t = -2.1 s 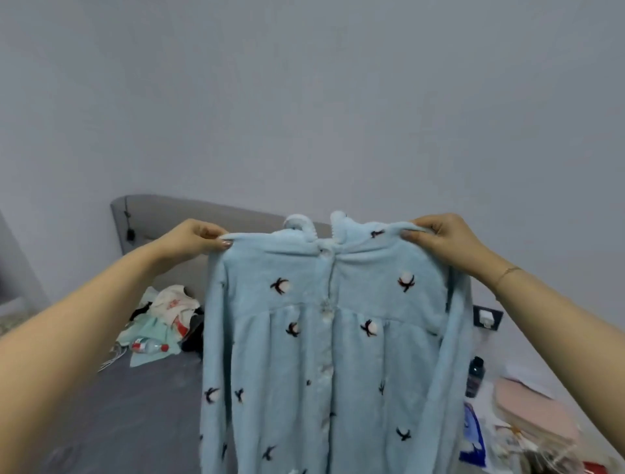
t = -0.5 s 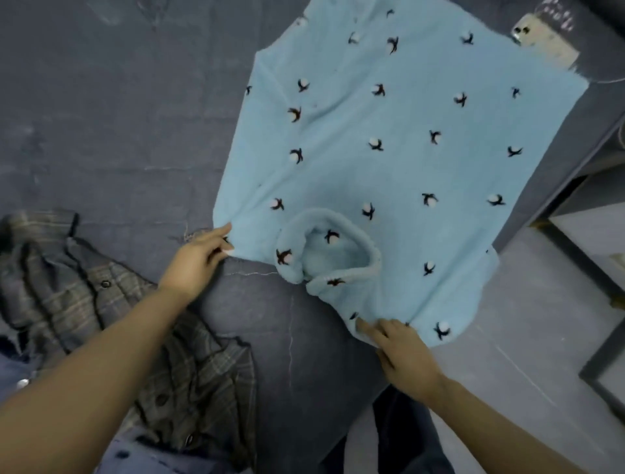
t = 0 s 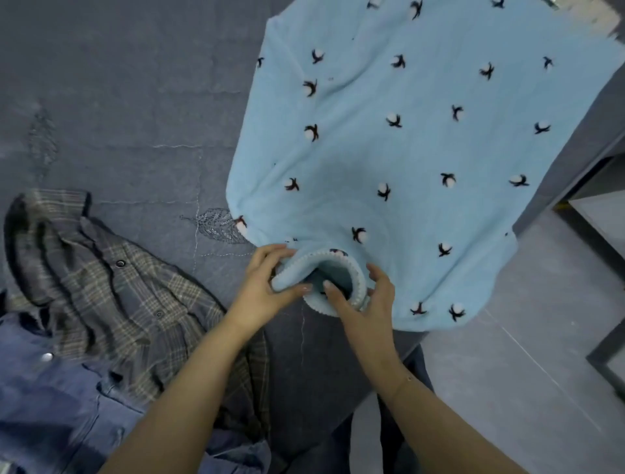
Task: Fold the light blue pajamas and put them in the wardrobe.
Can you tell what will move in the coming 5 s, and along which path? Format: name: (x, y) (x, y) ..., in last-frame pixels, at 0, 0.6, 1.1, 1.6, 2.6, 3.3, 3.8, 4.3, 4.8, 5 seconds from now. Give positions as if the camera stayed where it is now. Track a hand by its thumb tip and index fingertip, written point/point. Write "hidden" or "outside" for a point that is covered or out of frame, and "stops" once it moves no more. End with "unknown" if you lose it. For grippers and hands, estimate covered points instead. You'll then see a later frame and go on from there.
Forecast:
light blue fleece pajama top: (410, 132) (416, 139) (414, 138) (422, 140) (425, 136) (475, 119) (421, 125) (446, 122) (433, 130) (430, 132)
left hand: (309, 286)/(297, 255) (278, 213)/(290, 228) (260, 207)/(293, 214) (302, 187)/(319, 185) (362, 291)/(352, 254) (525, 265)/(522, 262) (456, 269)/(438, 317) (495, 291)/(469, 294) (470, 305)/(455, 299) (464, 312)/(454, 317)
right hand: (330, 283)/(365, 262) (383, 299)/(364, 281) (360, 302)/(367, 294) (379, 292)/(374, 280) (430, 300)/(420, 296) (613, 234)/(603, 236) (541, 144)/(524, 157) (569, 82)/(543, 98) (594, 69)/(567, 84) (610, 67)/(595, 74)

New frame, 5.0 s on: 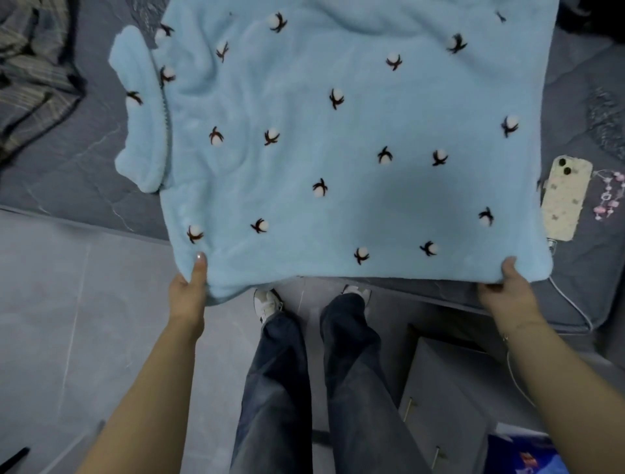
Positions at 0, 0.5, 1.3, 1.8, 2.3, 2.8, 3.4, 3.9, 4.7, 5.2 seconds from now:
light blue fleece pajama top: (342, 125) (350, 115) (340, 91) (345, 92) (344, 87) (344, 97) (306, 42) (309, 57) (328, 68) (340, 52)
left hand: (205, 254)/(207, 259) (182, 239)/(196, 240) (223, 112)/(187, 128) (368, 169)/(370, 136) (365, 164)/(366, 125) (233, 248)/(203, 249) (189, 56)/(209, 61) (182, 182)/(166, 168) (228, 138)/(224, 144) (275, 102)/(276, 100)
right hand: (504, 249)/(498, 248) (551, 226)/(554, 223) (485, 128)/(489, 122) (425, 148)/(432, 120) (495, 144)/(518, 110) (290, 231)/(291, 224) (286, 53)/(284, 71) (288, 157)/(318, 129) (340, 151)/(379, 102) (464, 19)/(447, 15)

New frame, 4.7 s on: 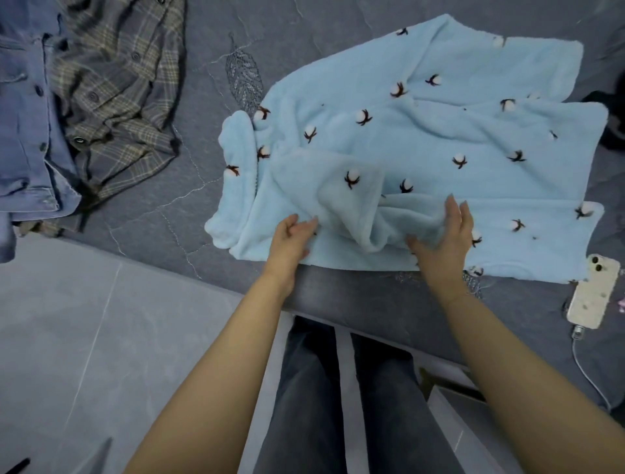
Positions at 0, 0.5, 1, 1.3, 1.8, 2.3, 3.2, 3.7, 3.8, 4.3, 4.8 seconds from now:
light blue fleece pajama top: (412, 171) (456, 168) (452, 170) (444, 170) (451, 169) (436, 163) (470, 133) (457, 143) (472, 138) (454, 184) (445, 192)
left hand: (317, 220)/(305, 217) (367, 198)/(367, 196) (378, 209)/(378, 209) (392, 244)/(392, 244) (448, 242)/(443, 216) (397, 211)/(394, 184) (427, 73)/(396, 63) (413, 81)/(407, 69) (418, 85)/(421, 75) (410, 198)/(402, 204) (437, 182)/(423, 138)
right hand: (408, 235)/(449, 200) (546, 165)/(534, 161) (537, 196)/(534, 189) (570, 230)/(575, 219) (478, 247)/(475, 218) (512, 220)/(520, 193) (593, 96)/(615, 116) (565, 112)/(583, 98) (586, 123)/(598, 113) (591, 221)/(575, 215) (525, 159)/(545, 182)

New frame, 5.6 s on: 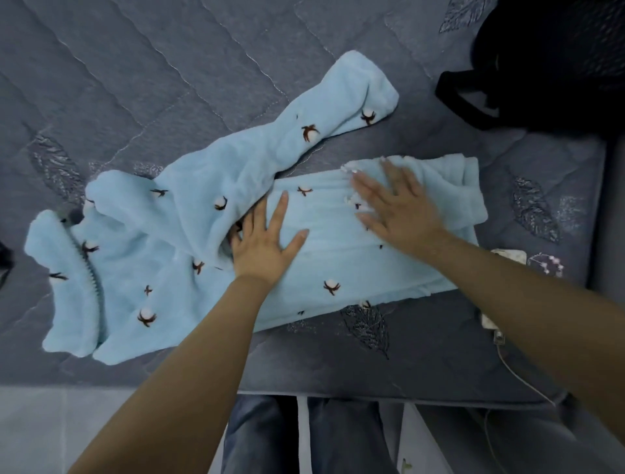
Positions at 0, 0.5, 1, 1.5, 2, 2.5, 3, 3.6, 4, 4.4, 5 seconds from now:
light blue fleece pajama top: (271, 249) (254, 249) (244, 251) (236, 270) (214, 286) (249, 264) (258, 262) (261, 266) (247, 275) (264, 264) (271, 256)
left hand: (303, 230)/(281, 193) (270, 217)/(281, 198) (161, 192)/(134, 201) (111, 299)/(121, 267) (95, 314)/(121, 285) (146, 249)/(166, 213) (186, 261)/(180, 265) (168, 274)/(167, 273) (212, 282)/(175, 242) (263, 294)/(254, 240) (157, 217)/(154, 207)
right hand: (363, 212)/(360, 175) (363, 143)/(367, 145) (279, 119)/(294, 114) (312, 296)/(290, 293) (375, 283)/(355, 258) (372, 240)/(379, 236) (413, 227)/(414, 235) (405, 252)/(410, 253) (421, 244)/(424, 253) (419, 248)/(457, 237) (367, 208)/(390, 175)

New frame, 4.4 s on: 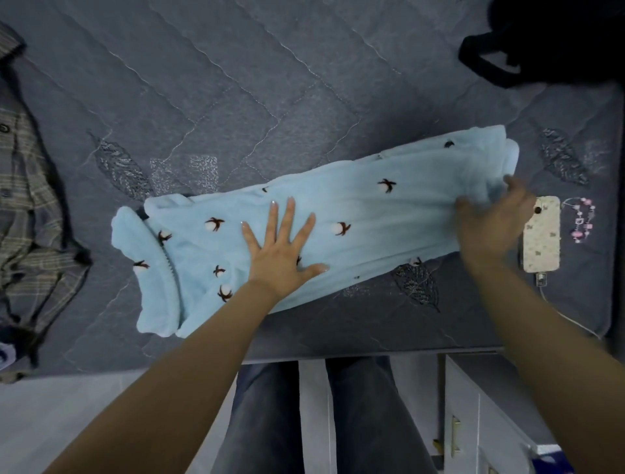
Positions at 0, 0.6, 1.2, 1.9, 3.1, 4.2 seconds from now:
light blue fleece pajama top: (322, 233) (325, 226) (323, 227) (326, 220) (354, 234) (226, 254)
left hand: (323, 261)/(309, 213) (219, 202)/(211, 195) (175, 202)/(165, 201) (359, 196)/(355, 166) (376, 154)/(400, 131) (173, 247)/(166, 226)
right hand: (466, 199)/(499, 185) (410, 171)/(426, 139) (376, 165)/(387, 152) (441, 165)/(446, 135) (406, 218)/(465, 193) (238, 323)/(210, 285)

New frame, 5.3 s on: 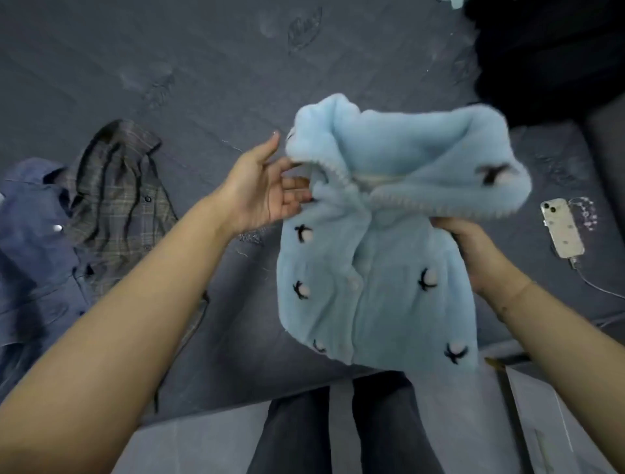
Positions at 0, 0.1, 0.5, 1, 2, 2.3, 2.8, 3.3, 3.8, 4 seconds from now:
light blue fleece pajama top: (386, 254) (374, 251) (365, 261) (362, 268) (372, 270) (370, 272) (358, 270) (362, 272) (369, 297) (391, 346)
left hand: (285, 138)/(316, 162) (294, 153)/(312, 164) (318, 293)/(316, 294) (299, 328)/(297, 336) (327, 343)/(328, 328) (330, 317)/(306, 299) (370, 311)/(367, 285) (328, 248)/(314, 262) (340, 297)/(341, 300) (356, 363)/(355, 353)
right hand: (420, 222)/(405, 235) (414, 218)/(396, 219) (415, 277)/(405, 274) (418, 322)/(418, 319) (386, 356)/(383, 358) (378, 355)/(378, 359) (390, 307)/(392, 284) (397, 250)/(390, 252) (395, 280)/(384, 273) (409, 311)/(397, 300)

